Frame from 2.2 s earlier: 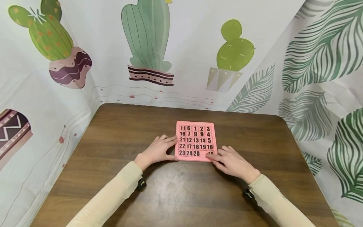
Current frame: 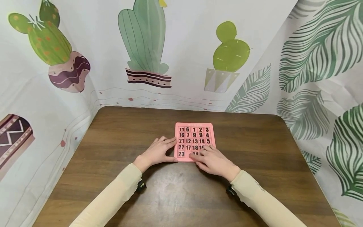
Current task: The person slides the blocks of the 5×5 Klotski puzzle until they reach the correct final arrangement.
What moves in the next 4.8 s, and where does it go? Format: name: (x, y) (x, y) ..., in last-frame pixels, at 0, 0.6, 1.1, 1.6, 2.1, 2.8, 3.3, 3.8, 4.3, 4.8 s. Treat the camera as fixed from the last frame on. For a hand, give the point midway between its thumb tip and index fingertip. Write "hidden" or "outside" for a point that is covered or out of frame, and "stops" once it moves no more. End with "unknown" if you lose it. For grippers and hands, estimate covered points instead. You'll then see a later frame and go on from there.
pink tile number 23: (181, 154) (182, 154) (183, 154) (189, 154) hidden hidden (189, 154) stops
right hand: (194, 160) (189, 161) (187, 160) (192, 159) (186, 151) (186, 157) (187, 144) (188, 151) (186, 143) (186, 145)

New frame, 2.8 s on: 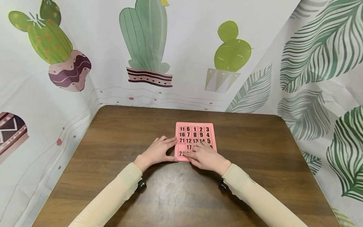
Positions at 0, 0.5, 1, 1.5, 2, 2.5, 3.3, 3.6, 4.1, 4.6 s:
right hand: (186, 157) (187, 144) (188, 151) (186, 142) (186, 144) (185, 140) (185, 140) (188, 133) (185, 133) (201, 131)

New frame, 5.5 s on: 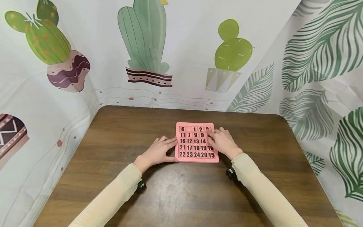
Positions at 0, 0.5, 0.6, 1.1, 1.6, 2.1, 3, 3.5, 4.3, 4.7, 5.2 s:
right hand: (208, 135) (202, 135) (202, 135) (207, 140) (212, 142) (211, 137) (213, 148) (212, 143) (215, 154) (214, 148) (214, 154)

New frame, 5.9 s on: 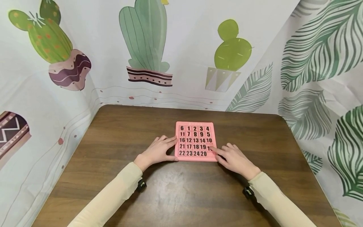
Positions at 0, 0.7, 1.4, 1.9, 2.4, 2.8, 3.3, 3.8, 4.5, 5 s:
pink tile number 22: (182, 153) (182, 153) (182, 153) (184, 153) (186, 153) (188, 153) stops
right hand: (214, 154) (199, 158) (186, 160) (188, 160) (190, 160) (192, 160) (194, 160) (190, 147) (186, 132) (186, 132)

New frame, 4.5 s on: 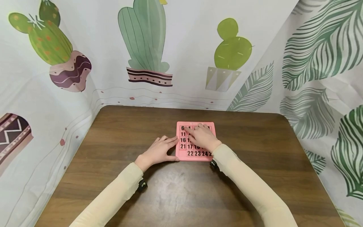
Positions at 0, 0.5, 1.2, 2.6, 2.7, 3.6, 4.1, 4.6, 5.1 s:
right hand: (186, 132) (186, 132) (186, 135) (187, 139) (189, 138) (213, 135) (211, 135) (208, 135) (205, 135)

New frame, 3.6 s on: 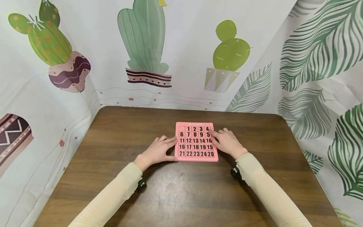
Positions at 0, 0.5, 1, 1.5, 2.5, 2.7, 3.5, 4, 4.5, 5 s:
right hand: (211, 136) (210, 136) (206, 135) (204, 135) (210, 139) (211, 138) (210, 137) (211, 144) (210, 140) (213, 151)

